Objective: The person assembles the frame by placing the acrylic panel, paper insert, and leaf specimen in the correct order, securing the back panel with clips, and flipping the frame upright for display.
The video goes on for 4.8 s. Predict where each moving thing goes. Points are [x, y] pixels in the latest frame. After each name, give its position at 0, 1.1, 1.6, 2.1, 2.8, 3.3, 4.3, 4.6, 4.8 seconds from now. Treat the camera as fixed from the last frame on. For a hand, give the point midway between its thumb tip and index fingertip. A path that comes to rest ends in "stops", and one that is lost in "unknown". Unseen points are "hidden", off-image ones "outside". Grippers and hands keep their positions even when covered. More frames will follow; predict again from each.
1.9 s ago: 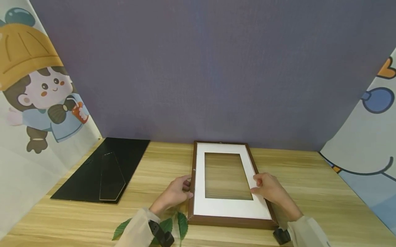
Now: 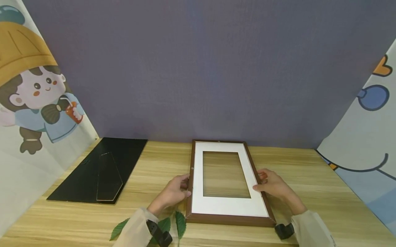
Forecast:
small green leaf: [118, 229] [118, 229] [118, 229] [118, 229] [118, 229] [118, 229] [142, 223] [149, 220] [154, 214]
left hand: [192, 186] [189, 179] [180, 177] [168, 181] [150, 198] [151, 212] [152, 207] [157, 203] [159, 199]

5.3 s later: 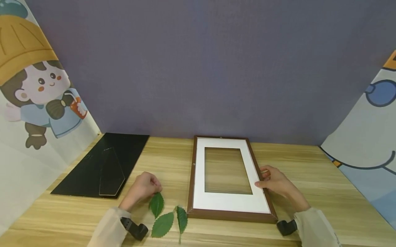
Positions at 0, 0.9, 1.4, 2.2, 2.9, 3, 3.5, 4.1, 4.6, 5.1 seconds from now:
small green leaf: [157, 204] [159, 205] [167, 198] [164, 191] [169, 183] [171, 183] [179, 180] [190, 179] [205, 183] [215, 186]
left hand: [160, 192] [160, 194] [157, 194] [150, 189] [157, 184] [159, 184] [167, 181] [179, 180] [193, 183] [204, 185]
right hand: [261, 178] [261, 178] [261, 179] [263, 187] stops

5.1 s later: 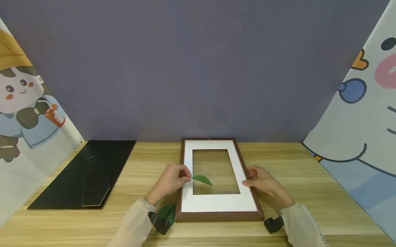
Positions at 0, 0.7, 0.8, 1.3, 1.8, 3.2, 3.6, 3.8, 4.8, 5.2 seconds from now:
small green leaf: [202, 180] [209, 181] stops
broad green leaf: [165, 212] [165, 212] [165, 212] [165, 212] [165, 212] [165, 212] [162, 214] [161, 214] [157, 205] [157, 205]
left hand: [192, 181] [199, 183] [199, 183] [201, 187] [198, 183] [176, 192] [177, 199] [176, 199] [160, 191] [160, 193]

